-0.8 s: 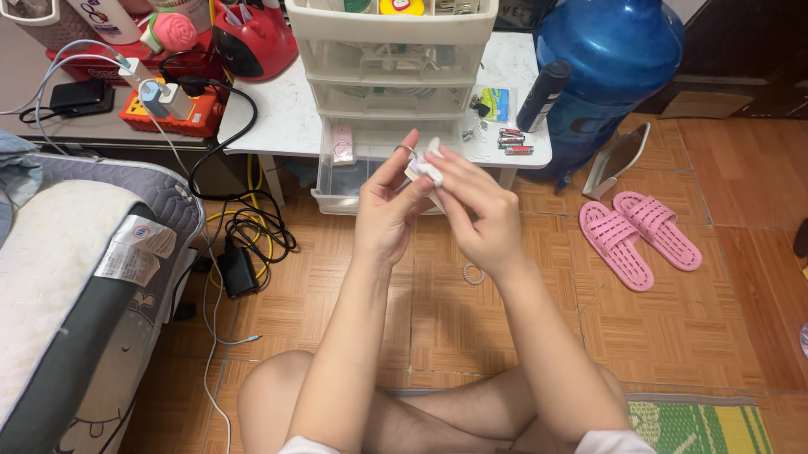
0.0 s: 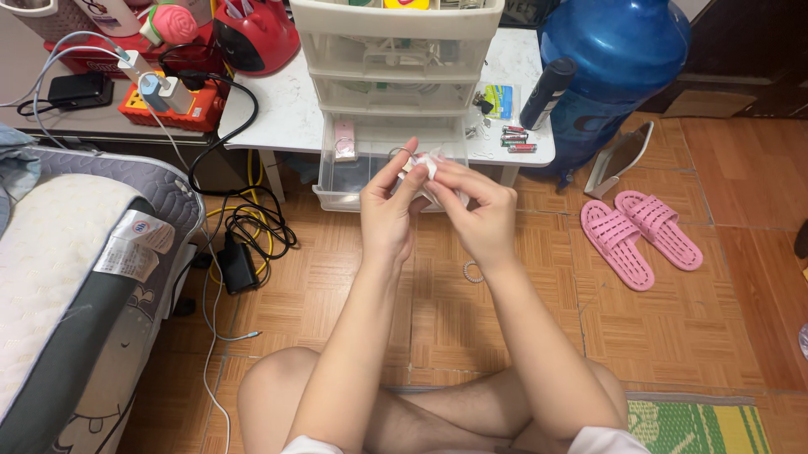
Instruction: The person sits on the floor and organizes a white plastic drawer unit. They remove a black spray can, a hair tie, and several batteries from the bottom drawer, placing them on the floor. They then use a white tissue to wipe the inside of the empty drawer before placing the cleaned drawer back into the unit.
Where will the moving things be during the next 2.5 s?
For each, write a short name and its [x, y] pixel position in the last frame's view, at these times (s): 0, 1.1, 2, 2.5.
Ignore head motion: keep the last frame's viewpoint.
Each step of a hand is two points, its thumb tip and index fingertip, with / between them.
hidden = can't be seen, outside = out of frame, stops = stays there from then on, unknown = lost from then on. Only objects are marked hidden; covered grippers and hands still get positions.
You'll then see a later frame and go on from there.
small purple packet: [414, 175] [403, 169] [373, 141] [375, 140]
crumpled white tissue: [427, 166] [444, 159] [394, 163] hidden
left hand: [421, 168]/[413, 139] [406, 192]/[381, 161] [350, 180]/[328, 150] [350, 181]/[338, 154]
right hand: [434, 184]/[434, 169] [423, 165]/[419, 163] [382, 149]/[390, 139] [374, 164]/[380, 127]

